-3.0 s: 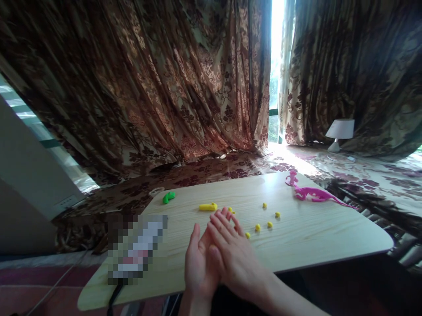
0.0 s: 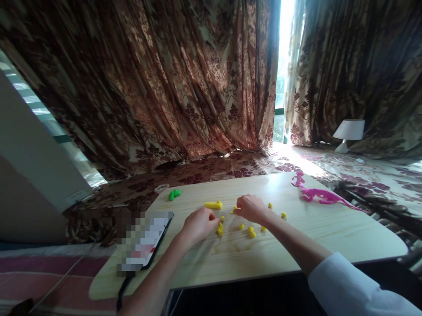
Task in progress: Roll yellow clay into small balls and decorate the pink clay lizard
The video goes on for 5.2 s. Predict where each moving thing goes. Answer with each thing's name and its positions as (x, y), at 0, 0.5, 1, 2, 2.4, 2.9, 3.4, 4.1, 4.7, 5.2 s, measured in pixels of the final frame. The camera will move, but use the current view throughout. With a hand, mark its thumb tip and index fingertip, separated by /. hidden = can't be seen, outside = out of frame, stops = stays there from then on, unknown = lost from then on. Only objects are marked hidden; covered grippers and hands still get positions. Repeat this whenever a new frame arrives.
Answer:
small yellow clay ball: (220, 227) (217, 229) (231, 220) (228, 228) (228, 235) (229, 232) (204, 232) (215, 232) (229, 231) hidden
left hand: (221, 219)/(216, 225) (217, 225)/(216, 229) (228, 221)/(229, 214) (227, 229)/(227, 221) (227, 230)/(226, 224) (227, 235)/(225, 226) (202, 234)/(201, 226) (213, 230)/(221, 228) (224, 235)/(225, 229) (224, 236)/(226, 235)
right hand: (236, 210)/(237, 204) (240, 210)/(237, 207) (237, 215)/(233, 214) (245, 221)/(239, 217) (241, 227)/(238, 224) (239, 224)/(237, 220) (215, 197)/(213, 197) (227, 224)/(222, 223) (232, 234)/(226, 228) (234, 234)/(232, 233)

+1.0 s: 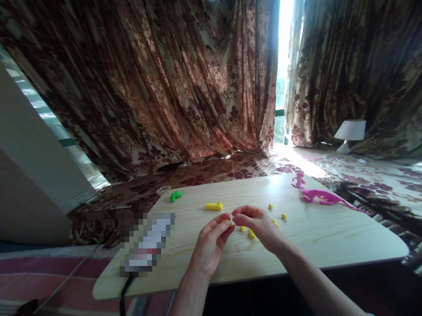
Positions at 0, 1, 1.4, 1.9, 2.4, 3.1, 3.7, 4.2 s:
small yellow clay ball: (231, 221) (228, 229) (229, 236) (229, 233) (204, 233) (216, 233) (229, 232) hidden
left hand: (229, 222)/(229, 215) (228, 230)/(227, 222) (228, 231)/(227, 225) (227, 236)/(226, 227) (203, 235)/(202, 227) (214, 231)/(221, 229) (224, 236)/(226, 230) (225, 237)/(226, 236)
right hand: (237, 216)/(234, 215) (245, 222)/(239, 218) (241, 228)/(239, 225) (239, 225)/(237, 222) (216, 198)/(214, 199) (227, 225)/(223, 225) (232, 235)/(227, 229) (234, 234)/(232, 234)

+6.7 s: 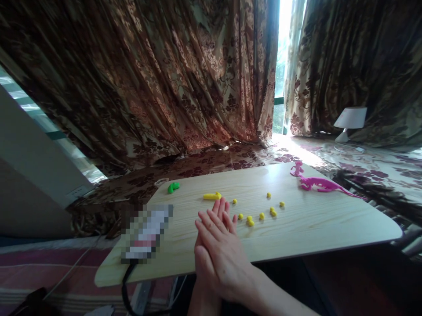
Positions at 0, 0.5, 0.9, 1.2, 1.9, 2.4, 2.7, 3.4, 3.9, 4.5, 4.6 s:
small yellow clay ball: hidden hidden hidden hidden hidden (251, 223) (250, 220) (270, 232) stops
left hand: (203, 223)/(209, 204) (207, 222)/(218, 205) (214, 221)/(220, 205) (224, 229)/(226, 217) (225, 221)/(229, 214) (250, 203)/(254, 201) (248, 217)/(256, 221) (244, 216)/(251, 214) (260, 216)/(266, 212) (253, 207)/(262, 206) (253, 207)/(262, 205)
right hand: (201, 247)/(198, 218) (208, 228)/(203, 207) (214, 221)/(210, 205) (233, 212)/(225, 212) (243, 216)/(238, 215) (264, 198)/(254, 196) (255, 222)/(257, 223) (287, 212)/(276, 208) (275, 198)/(270, 200) (273, 203)/(265, 203) (272, 203)/(265, 204)

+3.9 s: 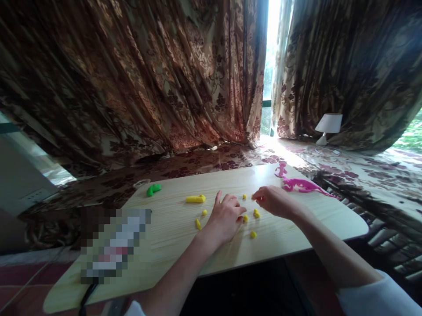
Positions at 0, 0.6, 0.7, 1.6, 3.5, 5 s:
left hand: (243, 218)/(249, 214) (237, 209)/(246, 208) (236, 208)/(245, 206) (208, 215)/(213, 206) unknown
right hand: (259, 199)/(254, 201) (257, 204)/(249, 205) (256, 205)/(249, 205) (250, 196)/(246, 195) (183, 252)/(181, 224) (257, 203)/(251, 199)

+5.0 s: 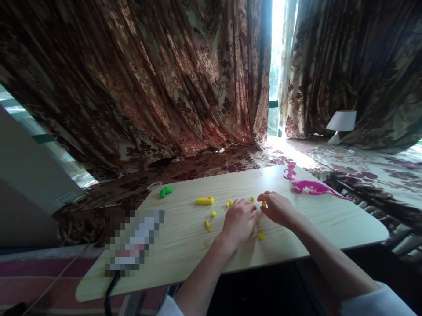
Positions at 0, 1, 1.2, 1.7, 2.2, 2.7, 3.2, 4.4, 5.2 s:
left hand: (253, 213)/(256, 211) (204, 209)/(210, 206) (206, 224)/(207, 222) (204, 233)/(208, 229) (209, 234)/(214, 228) (208, 233)/(218, 227) (217, 243)/(223, 228) unknown
right hand: (265, 205)/(259, 201) (249, 212)/(244, 210) (228, 212)/(222, 212) (217, 235)/(209, 222) (217, 235)/(213, 239) (215, 236)/(209, 238) (211, 215)/(208, 201) (175, 263)/(177, 226) (167, 221)/(164, 203)

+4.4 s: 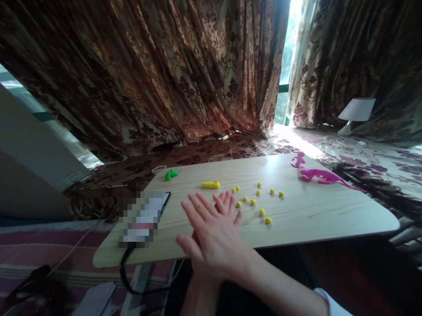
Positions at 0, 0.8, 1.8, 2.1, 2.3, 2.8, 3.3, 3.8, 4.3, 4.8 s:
yellow clay stick: (210, 185) (210, 185) (212, 184) (209, 182) (209, 181) (207, 176) (201, 161) stops
pinch of yellow clay: hidden hidden hidden hidden hidden (215, 155) (208, 170) (213, 176) stops
right hand: (188, 241)/(188, 207) (177, 202)/(173, 184) (216, 177)/(214, 180) (219, 178)/(217, 182) (216, 174)/(215, 179) (217, 152)/(217, 158) (211, 168)/(209, 172) (218, 176)/(213, 177) (221, 180)/(218, 181) (221, 176)/(219, 183)

